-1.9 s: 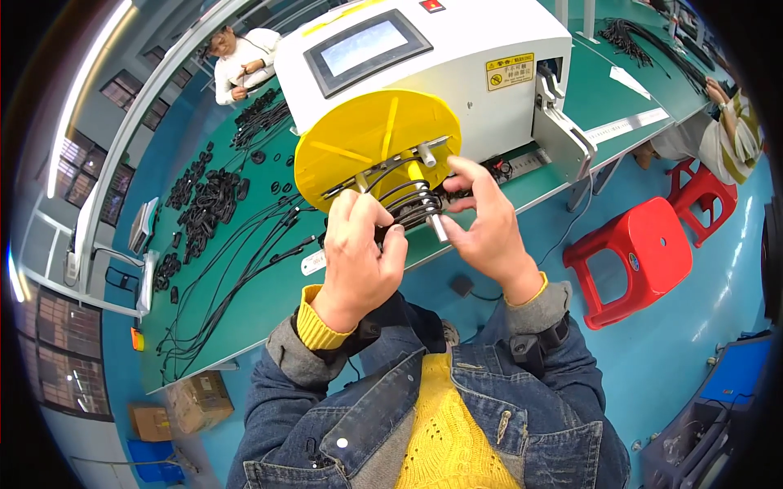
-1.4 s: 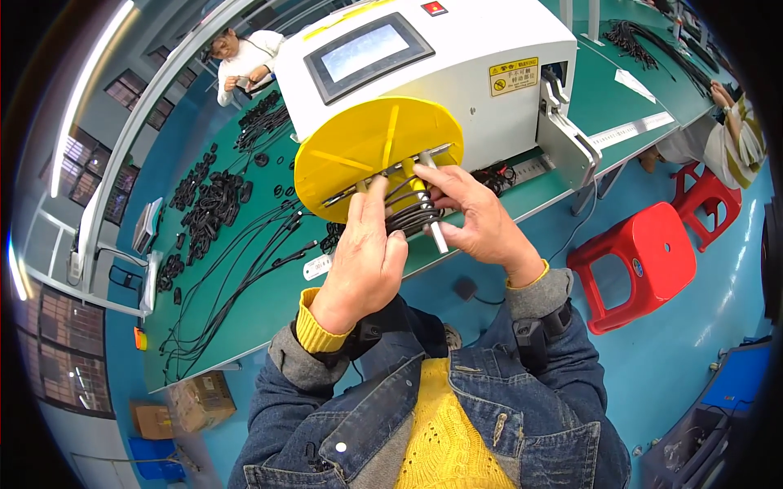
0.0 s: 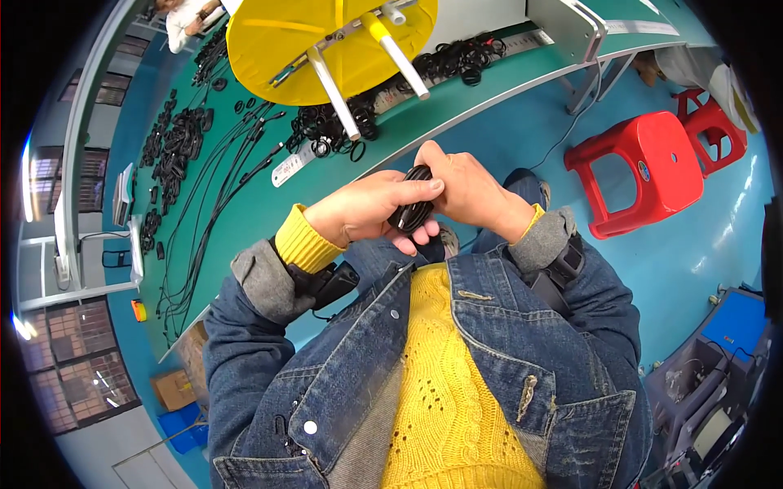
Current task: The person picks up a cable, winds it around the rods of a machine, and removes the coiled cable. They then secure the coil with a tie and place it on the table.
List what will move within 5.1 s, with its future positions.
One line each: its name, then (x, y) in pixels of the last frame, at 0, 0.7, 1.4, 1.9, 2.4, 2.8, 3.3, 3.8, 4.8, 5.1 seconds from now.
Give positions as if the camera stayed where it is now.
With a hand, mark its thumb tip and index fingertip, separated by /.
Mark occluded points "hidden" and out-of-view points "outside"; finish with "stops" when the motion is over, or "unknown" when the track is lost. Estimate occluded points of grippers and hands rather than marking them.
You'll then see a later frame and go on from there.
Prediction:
black cable: (414, 203) (402, 219) (376, 221) (310, 221) (307, 175) (338, 192) (379, 198) (380, 207) (129, 195) (129, 195)
small black band tie: hidden hidden hidden (327, 151) (318, 184) (351, 198) (369, 219) (375, 192) hidden hidden
left hand: (438, 183)/(437, 209) (416, 220)/(418, 234) (384, 244)/(378, 247) (311, 222)/(319, 227) (320, 178)/(325, 180) (346, 194)/(350, 199) (386, 234)/(403, 215) (367, 222)/(397, 209) (120, 204)/(129, 194) (204, 213)/(201, 201)
right hand: (423, 186)/(428, 167) (414, 207)/(400, 203) (375, 219)/(362, 202) (332, 175)/(329, 167) (327, 184)/(335, 196) (360, 206)/(360, 214) (372, 218)/(356, 198) (374, 165)/(383, 182) (359, 256)/(372, 258) (361, 262)/(373, 263)

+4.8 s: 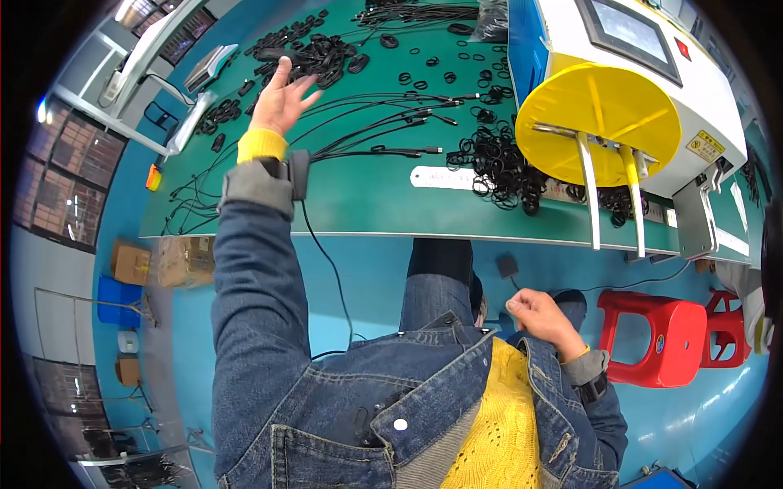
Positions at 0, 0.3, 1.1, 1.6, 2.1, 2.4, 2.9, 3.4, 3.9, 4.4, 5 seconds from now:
black cable: (325, 154) (325, 154) (354, 109) (377, 58) (709, 247) (684, 196) (661, 179) (651, 181) (665, 192) (685, 200) (694, 229)
left hand: (297, 67)/(312, 67) (369, 157)/(372, 142) (357, 100)/(355, 102) (372, 65)/(377, 64) (678, 230)/(693, 226) (655, 189)/(656, 180) (626, 166)/(625, 158) (609, 168)/(610, 157) (606, 190)/(611, 173) (636, 209)/(644, 188) (666, 217)/(661, 205)
right hand: (508, 309)/(512, 316) (505, 315)/(508, 320) (513, 331)/(517, 334) (543, 321)/(543, 320) (691, 263)/(712, 245) (674, 217)/(685, 205) (659, 217)/(660, 226) (638, 287)/(637, 294) (632, 291)/(630, 297) (637, 280)/(636, 285) (664, 237)/(687, 212)

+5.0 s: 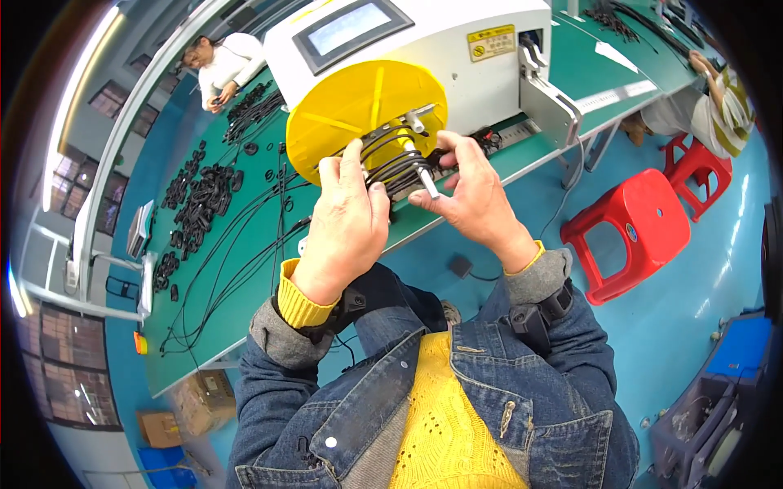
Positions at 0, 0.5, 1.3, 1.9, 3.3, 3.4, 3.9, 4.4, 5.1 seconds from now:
black cable: (396, 169) (368, 228) (381, 178) (447, 276) (442, 278) (439, 285) (431, 292) (428, 289) (435, 275)
left hand: (375, 183)/(372, 175) (357, 262)/(336, 218) (366, 196)/(362, 175) (440, 286)/(445, 265) (458, 286)/(447, 298) (453, 279)/(444, 296) (443, 290)/(435, 306) (431, 305)/(433, 309) (453, 291)/(447, 292)
right hand: (419, 187)/(437, 143) (373, 248)/(383, 178) (386, 189)/(397, 156) (460, 255)/(461, 240) (440, 277)/(441, 270) (440, 277)/(441, 270) (432, 288)/(430, 285) (436, 286)/(442, 278) (441, 268)/(444, 258)

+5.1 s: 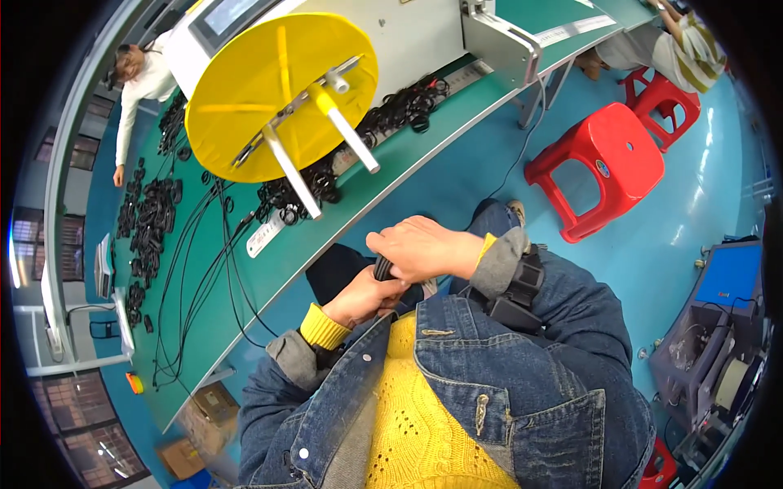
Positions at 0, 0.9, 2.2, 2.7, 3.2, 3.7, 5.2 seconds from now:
black cable: (383, 268) (425, 85) (367, 149) (386, 170) (353, 171) (360, 177) (395, 257)
small black band tie: hidden (462, 66) (445, 116) (418, 150) (443, 139) (408, 192) (380, 260)
small black band tie: hidden hidden (404, 134) (406, 163) (392, 164) stops
left hand: (409, 284)/(402, 284) (459, 66)/(451, 62) (418, 139)/(411, 130) (411, 155)/(399, 145) (364, 169)/(353, 149) (414, 193)/(412, 192) (382, 286)/(395, 291)
right hand: (389, 258)/(390, 245) (462, 67)/(462, 70) (451, 115)/(453, 124) (420, 139)/(422, 150) (450, 132)/(447, 140) (413, 181)/(411, 192) (372, 261)/(385, 254)

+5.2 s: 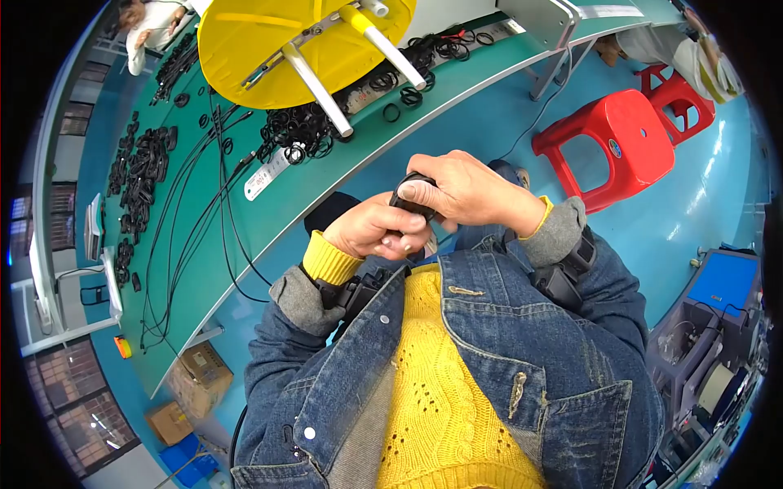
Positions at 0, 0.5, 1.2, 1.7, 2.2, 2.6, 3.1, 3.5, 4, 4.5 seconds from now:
black cable: (412, 199) (417, 200) (406, 192) (245, 186) (132, 195) stops
black cable: (232, 251) (232, 251) (232, 251) (232, 251) (232, 251) (181, 286) (142, 330) (104, 316) (118, 335) (86, 339)
small black band tie: (416, 186) (408, 198) (393, 192) hidden hidden hidden hidden hidden hidden hidden
left hand: (419, 215)/(430, 225) (432, 232)/(433, 215) (394, 203)/(393, 190) (371, 264)/(365, 254) (109, 255)/(117, 250) (206, 246)/(195, 263) (151, 265)/(157, 268) (94, 323)/(101, 323) (160, 336)/(154, 343) (97, 372)/(90, 367)
right hand: (407, 186)/(419, 182) (395, 204)/(413, 185) (388, 159)/(418, 177) (318, 243)/(343, 235) (334, 284)/(347, 280) (276, 281)/(276, 272) (200, 283)/(192, 273) (150, 245)/(156, 235) (123, 215)/(136, 211) (135, 235)/(143, 228)

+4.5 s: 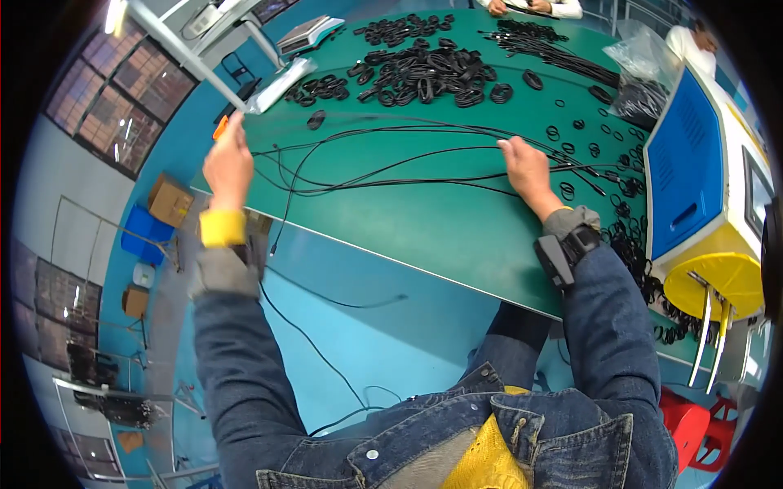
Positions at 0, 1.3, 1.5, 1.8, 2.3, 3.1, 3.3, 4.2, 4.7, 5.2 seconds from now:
black cable: (367, 120) (642, 397) (690, 370) (710, 295) (714, 271) (707, 284) (709, 291) (708, 308) (702, 308) (701, 323)
left hand: (241, 136)/(238, 120) (687, 426)/(694, 418) (732, 412)/(735, 406) (747, 350)/(746, 345) (740, 327)/(741, 321) (730, 351)/(735, 340) (729, 362)/(735, 350) unknown
right hand: (501, 140)/(510, 147) (697, 424)/(710, 410) unknown

